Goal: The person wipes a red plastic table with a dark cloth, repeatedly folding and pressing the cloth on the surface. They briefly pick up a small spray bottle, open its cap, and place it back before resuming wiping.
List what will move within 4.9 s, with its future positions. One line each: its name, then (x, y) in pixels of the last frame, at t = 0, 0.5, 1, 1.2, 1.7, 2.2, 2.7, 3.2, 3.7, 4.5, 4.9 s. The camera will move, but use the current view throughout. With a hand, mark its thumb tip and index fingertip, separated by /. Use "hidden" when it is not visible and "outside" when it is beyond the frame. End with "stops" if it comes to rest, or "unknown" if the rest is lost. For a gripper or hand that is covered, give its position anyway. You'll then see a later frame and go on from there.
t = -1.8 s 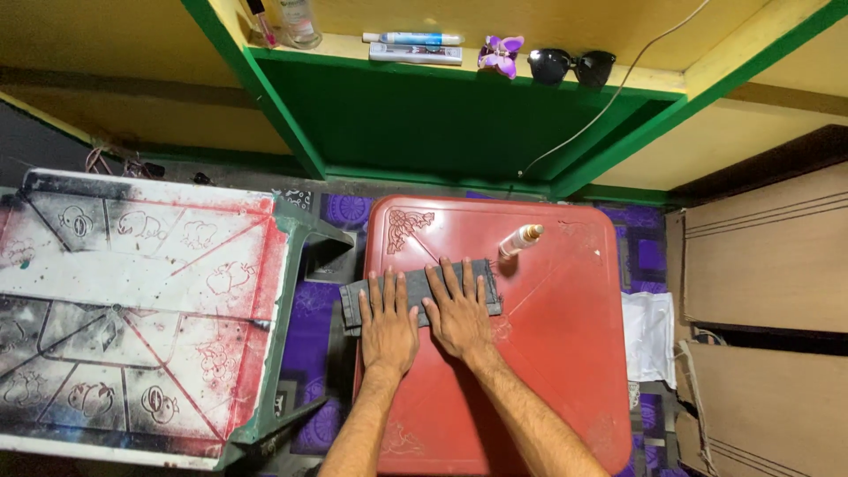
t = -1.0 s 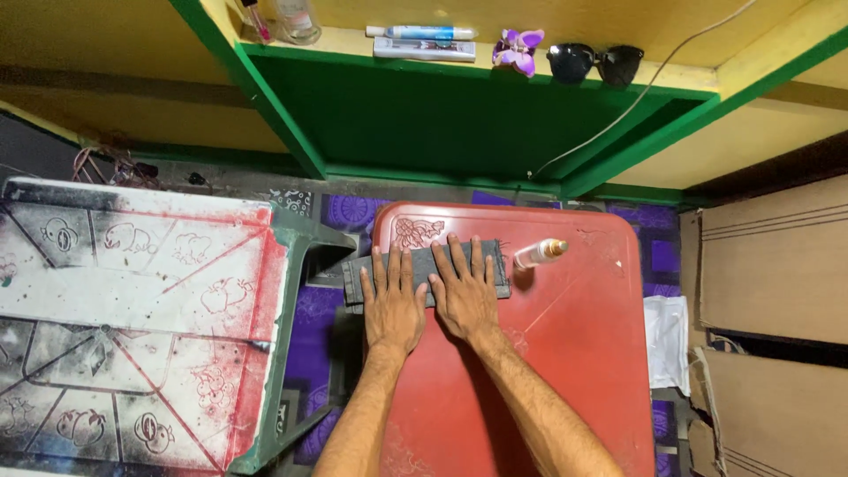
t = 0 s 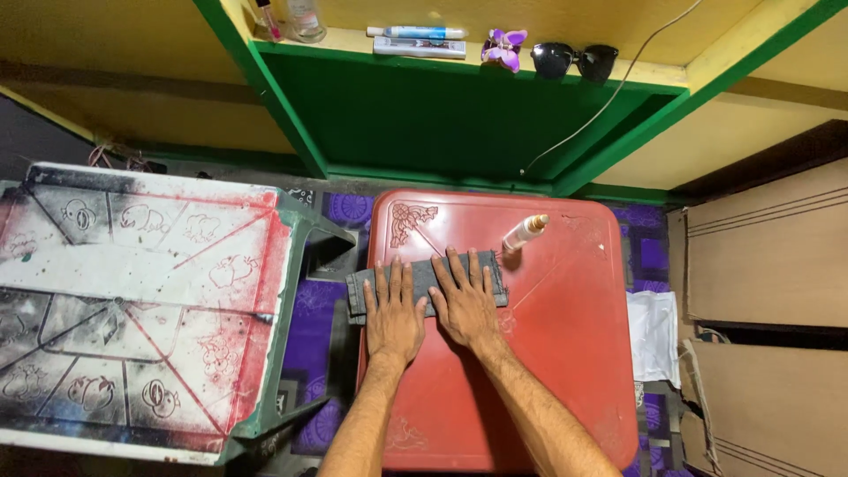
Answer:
dark gray folded cloth: (425, 286) (427, 316) (423, 247) (423, 246) (429, 304) (432, 334) (429, 266) (431, 294) (432, 352) (427, 286) (428, 300)
left hand: (425, 299)/(407, 264) (427, 329)/(409, 293) (422, 257)/(406, 224) (422, 257)/(405, 223) (428, 316)/(408, 279) (432, 344)/(413, 304) (428, 275)/(412, 239) (428, 301)/(410, 265) (429, 361)/(407, 320) (428, 296)/(407, 258) (430, 311)/(408, 271)
right hand: (432, 292)/(432, 258) (434, 321)/(434, 286) (429, 251)/(431, 219) (429, 251)/(430, 219) (433, 316)/(435, 280) (439, 350)/(439, 313) (434, 273)/(435, 241) (436, 307)/(440, 270) (437, 367)/(440, 324) (430, 296)/(432, 261) (432, 311)/(435, 276)

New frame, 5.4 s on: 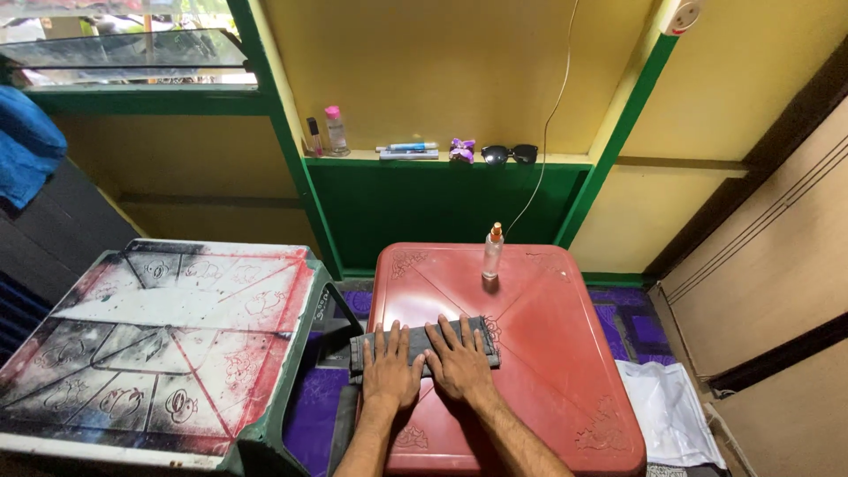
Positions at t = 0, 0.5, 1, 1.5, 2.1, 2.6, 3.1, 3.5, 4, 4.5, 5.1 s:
dark gray folded cloth: (423, 348) (416, 319) (413, 292) (415, 313) (417, 337) (412, 296) (413, 308) (424, 350) (427, 351) (420, 300) (422, 310)
left hand: (422, 355)/(405, 326) (416, 326)/(400, 300) (410, 298)/(398, 274) (413, 321)/(399, 296) (413, 345)/(399, 317) (410, 304)/(397, 281) (413, 317)/(398, 292) (420, 359)/(405, 328) (423, 359)/(409, 330) (418, 307)/(405, 283) (420, 318)/(406, 292)
right hand: (426, 353)/(429, 323) (418, 322)/(418, 297) (415, 293)/(416, 272) (416, 316)/(417, 293) (420, 340)/(422, 313) (413, 298)/(414, 277) (416, 312)/(416, 289) (426, 353)/(429, 325) (428, 354)/(431, 327) (420, 303)/(424, 282) (420, 310)/(424, 289)

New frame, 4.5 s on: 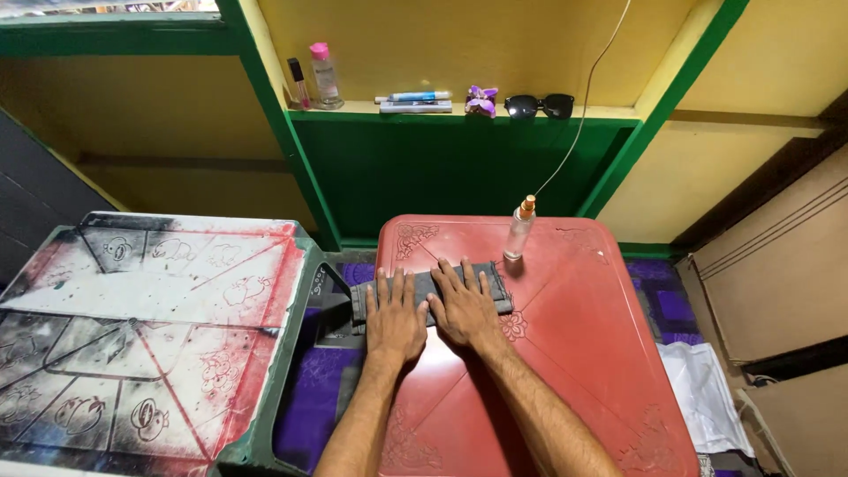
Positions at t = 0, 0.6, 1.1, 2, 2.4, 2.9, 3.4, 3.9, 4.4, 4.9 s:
dark gray folded cloth: (429, 295) (430, 304) (434, 362) (429, 320) (425, 293) (424, 300) (431, 358) (433, 352) (426, 298) (425, 300)
left hand: (427, 303)/(411, 274) (429, 315)/(413, 284) (432, 386)/(413, 348) (427, 334)/(410, 302) (420, 304)/(404, 273) (422, 312)/(405, 281) (428, 382)/(408, 344) (432, 374)/(411, 338) (422, 310)/(405, 278) (423, 312)/(406, 282)
right hand: (430, 299)/(433, 274) (429, 308)/(434, 282) (438, 384)/(440, 345) (431, 332)/(432, 299) (424, 298)/(426, 270) (425, 307)/(427, 279) (436, 379)/(437, 340) (438, 372)/(436, 335) (426, 303)/(428, 275) (427, 306)/(428, 278)

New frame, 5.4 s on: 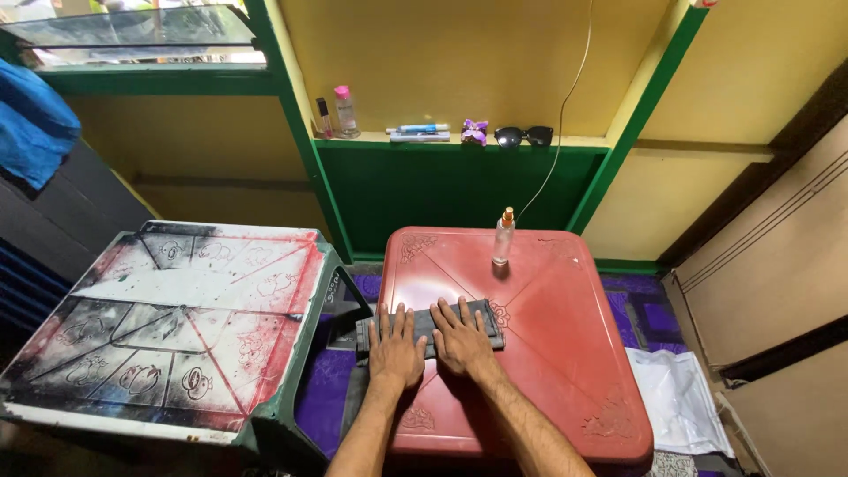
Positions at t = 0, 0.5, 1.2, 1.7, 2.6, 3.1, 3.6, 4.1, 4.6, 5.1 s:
dark gray folded cloth: (428, 331) (433, 348) (422, 350) stops
small clear spray bottle: (504, 240) (504, 240) (505, 244) (485, 270) (448, 306) (446, 315) (445, 317) (454, 316) (454, 303) (453, 298)
gold spray cap: (507, 215) (507, 215) (509, 218) (486, 224) (437, 246) (434, 257) (433, 261) (447, 257) (456, 255) (452, 247)
left hand: (427, 338)/(411, 312) (427, 349)/(412, 322) (483, 238)/(475, 228) (465, 246)/(468, 236) (433, 237)/(442, 232) (429, 247)/(440, 245) (430, 248)/(442, 246) (444, 259)/(456, 252) (447, 251)/(434, 243) (421, 260)/(410, 243)
right hand: (434, 333)/(432, 308) (442, 347)/(442, 322) (495, 243)/(511, 220) (485, 257)/(482, 254) (463, 277)/(424, 285) (457, 286)/(417, 295) (459, 289)/(418, 298) (471, 282)/(432, 289) (456, 296)/(448, 271) (450, 290)/(451, 265)

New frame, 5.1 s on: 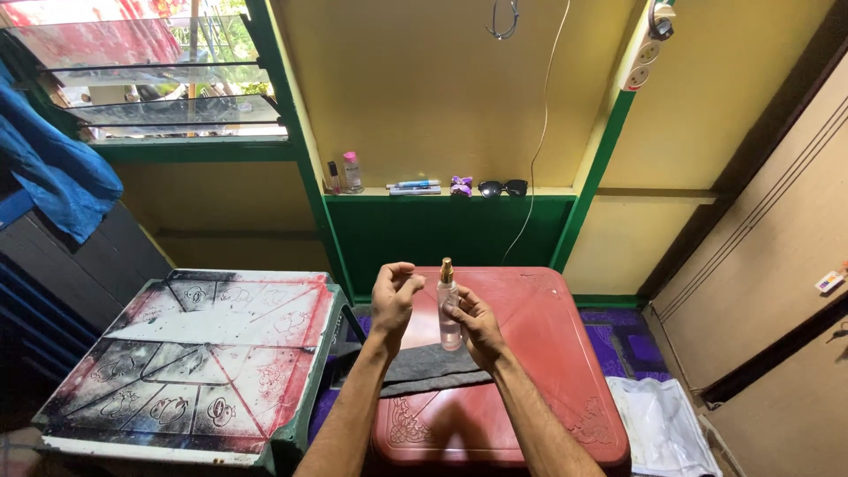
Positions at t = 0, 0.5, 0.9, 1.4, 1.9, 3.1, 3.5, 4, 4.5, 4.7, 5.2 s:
small clear spray bottle: (449, 315) (444, 320) (460, 307) (468, 307) (466, 310) (461, 313) (451, 315) (430, 318) (436, 315) stops
gold spray cap: (447, 270) (425, 273) (431, 274) (449, 288) (456, 299) (453, 299) (434, 287) (415, 299) (421, 289) stops
left hand: (422, 280)/(413, 267) (436, 280)/(431, 270) (443, 282)/(441, 268) (460, 293)/(461, 276) (462, 299)/(466, 287) (455, 301)/(460, 287) (429, 292)/(433, 275) (410, 271)/(425, 275) (419, 298)/(417, 273) (431, 294)/(411, 273) (427, 290)/(413, 269)
right hand: (446, 307)/(447, 286) (429, 327)/(439, 295) (445, 316)/(459, 288) (451, 313)/(467, 290) (446, 314)/(463, 288) (447, 318)/(460, 293) (434, 323)/(445, 291) (416, 332)/(424, 301) (421, 327)/(429, 298) stops

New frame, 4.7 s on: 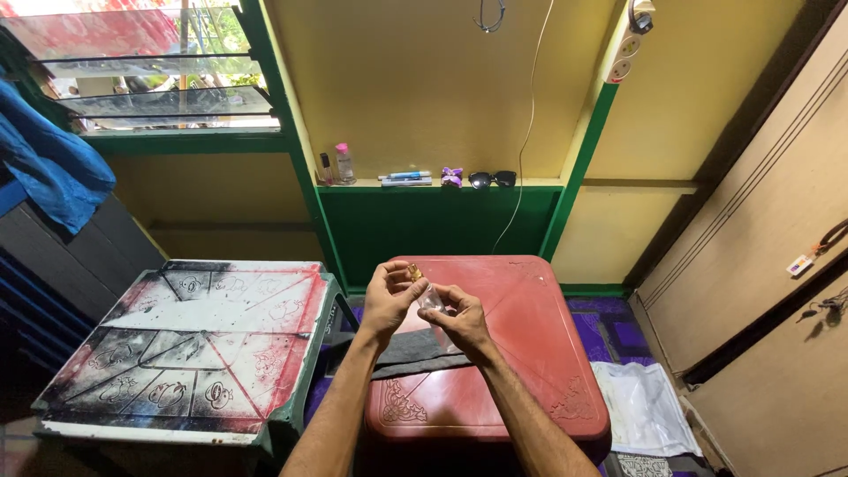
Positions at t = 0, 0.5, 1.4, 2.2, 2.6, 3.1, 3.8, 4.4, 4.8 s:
dark gray folded cloth: (413, 352) (413, 352) (413, 352) (413, 352) (413, 352) (413, 352) (417, 339) (420, 337) (424, 337)
small clear spray bottle: (431, 302) (431, 299) (430, 302) (429, 320) (437, 330) (451, 340) (440, 332) (444, 315) (453, 306)
gold spray cap: (415, 274) (417, 271) (414, 270) (411, 274) (417, 278) (434, 283) (432, 310) (441, 297) (450, 289)
left hand: (426, 282)/(406, 262) (422, 278)/(408, 258) (428, 278)/(407, 260) (421, 271)/(412, 268) (433, 276)/(416, 273) (443, 286)/(430, 281) (408, 349)/(392, 328) (416, 352)/(394, 332) (415, 353)/(392, 331)
right hand: (417, 314)/(424, 284) (417, 313)/(426, 284) (417, 312)/(424, 284) (420, 308)/(419, 282) (442, 299)/(424, 290) (445, 296)/(436, 278) (427, 330)/(423, 298) (439, 314)/(435, 289) (451, 304)/(449, 279)

